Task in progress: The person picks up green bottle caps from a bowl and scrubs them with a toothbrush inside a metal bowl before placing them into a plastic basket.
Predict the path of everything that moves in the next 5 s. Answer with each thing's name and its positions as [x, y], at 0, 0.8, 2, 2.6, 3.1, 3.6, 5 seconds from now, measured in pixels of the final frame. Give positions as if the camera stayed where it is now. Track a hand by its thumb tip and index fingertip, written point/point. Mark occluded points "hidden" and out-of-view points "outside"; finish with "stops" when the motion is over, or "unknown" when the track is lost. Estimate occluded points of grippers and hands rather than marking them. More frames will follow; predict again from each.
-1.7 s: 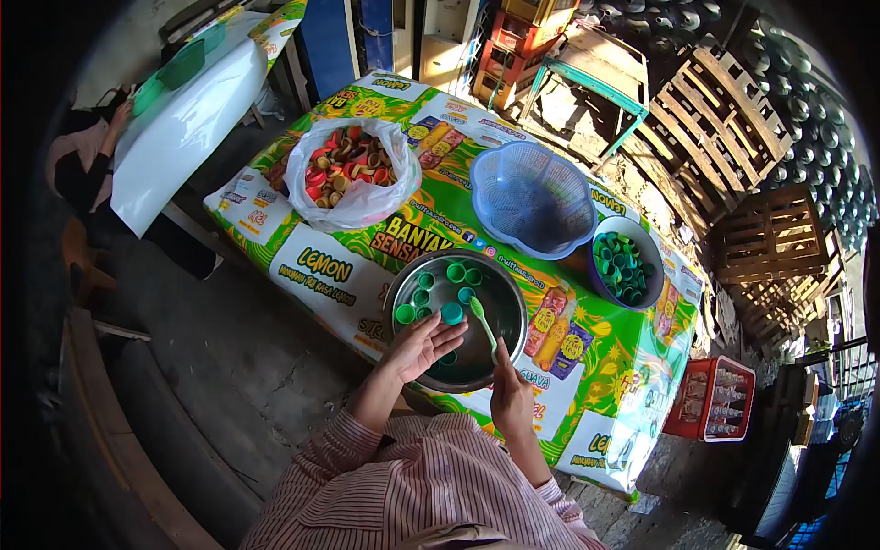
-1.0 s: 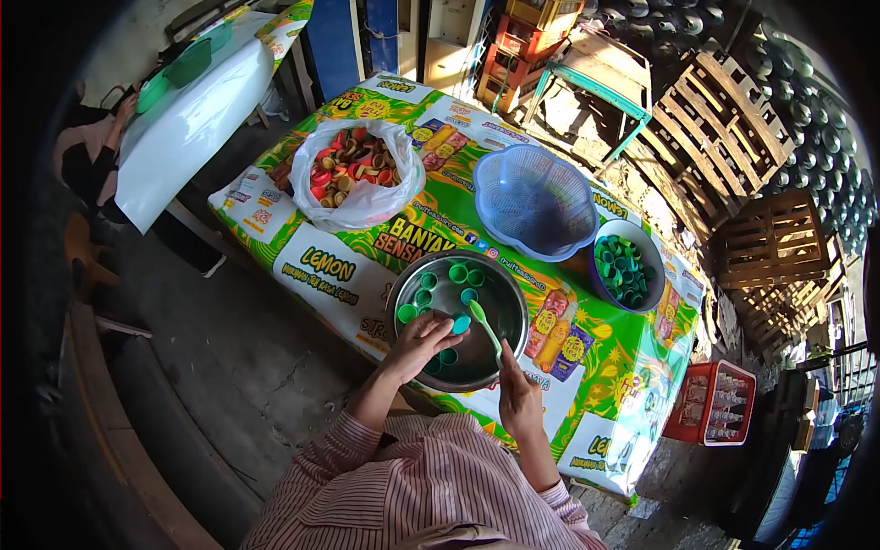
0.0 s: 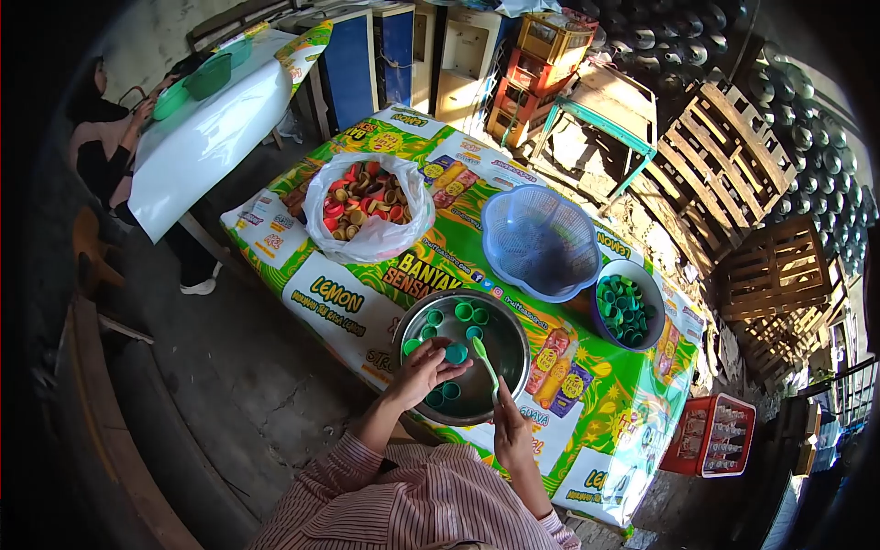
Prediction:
green and white toothbrush: [490, 368] [472, 360] [476, 369] [482, 372] [479, 379] [491, 382] [487, 384]
teal bottle cap: [457, 353] [445, 347] [448, 354] [448, 354] [452, 360] [462, 371] [463, 366]
left hand: [441, 351]/[455, 343] [434, 351]/[442, 332] [438, 355]/[449, 337] [438, 355]/[449, 340] [449, 364]/[455, 347] [457, 374]/[461, 357] [455, 370]/[460, 355]
right hand: [497, 411]/[501, 379] [479, 406]/[487, 375] [479, 416]/[485, 384] [489, 416]/[494, 385] [489, 420]/[490, 390] [496, 423]/[500, 396] [499, 425]/[506, 396]

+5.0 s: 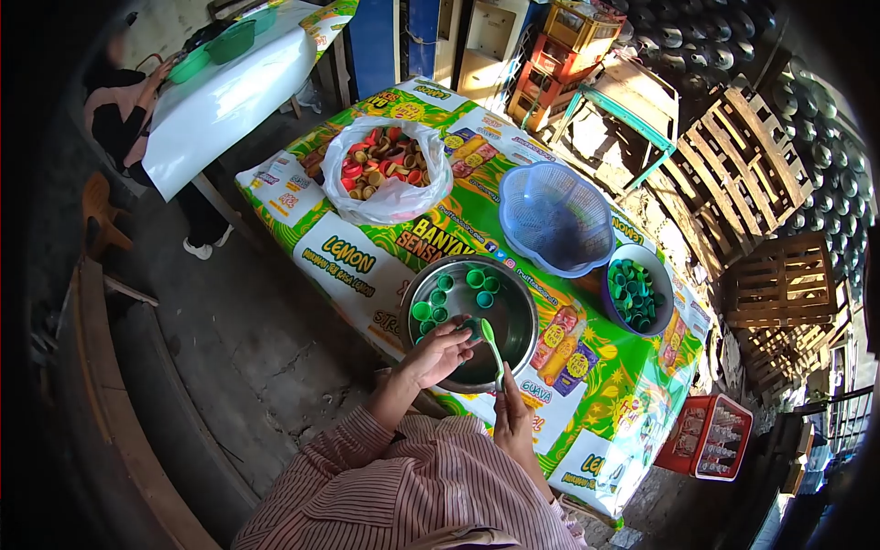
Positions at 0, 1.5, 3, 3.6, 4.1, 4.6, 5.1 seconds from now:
green and white toothbrush: [495, 351] [507, 333] [560, 369] [508, 331] [498, 323] [501, 317] [508, 332]
teal bottle cap: [472, 330] [483, 361] hidden hidden hidden hidden hidden
teal bottle cap: [484, 298] [484, 298] [490, 305] [487, 306] [484, 319] [481, 314] [477, 317]
left hand: [463, 332]/[470, 319] [478, 363]/[483, 316] [482, 310]/[484, 301] [472, 303]/[482, 305] [473, 313]/[482, 315] [467, 313]/[479, 314] [461, 314]/[473, 311]
right hand: [504, 394]/[513, 363] [487, 373]/[492, 373] [537, 393]/[553, 378] [507, 375]/[523, 343] [505, 369]/[511, 336] [503, 366]/[515, 333] [510, 385]/[519, 351]

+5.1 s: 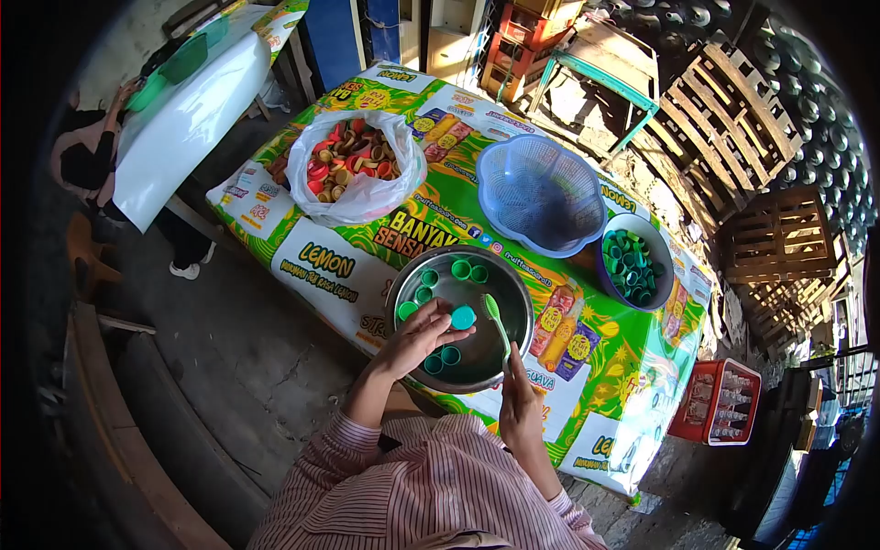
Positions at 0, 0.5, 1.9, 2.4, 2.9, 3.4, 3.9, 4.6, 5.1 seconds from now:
green and white toothbrush: [500, 327] [507, 328] [484, 324] [471, 334] [481, 329] [492, 323] [497, 326] [493, 330] [489, 329]
teal bottle cap: [463, 318] [459, 312] [444, 313] [443, 318] [452, 316] [460, 316] [461, 318] [457, 315] [455, 314]
left hand: [446, 316]/[459, 311] [450, 317]/[462, 307] [437, 319]/[444, 297] [438, 323]/[443, 303] [441, 316]/[452, 301] [450, 312]/[461, 296] [452, 316]/[461, 304] [446, 317]/[457, 305] [445, 316]/[456, 298]
right hand: [508, 384]/[514, 347] [515, 391]/[520, 351] [498, 375]/[498, 338] [487, 380]/[490, 347] [490, 383]/[494, 348] [498, 375]/[505, 340] stops

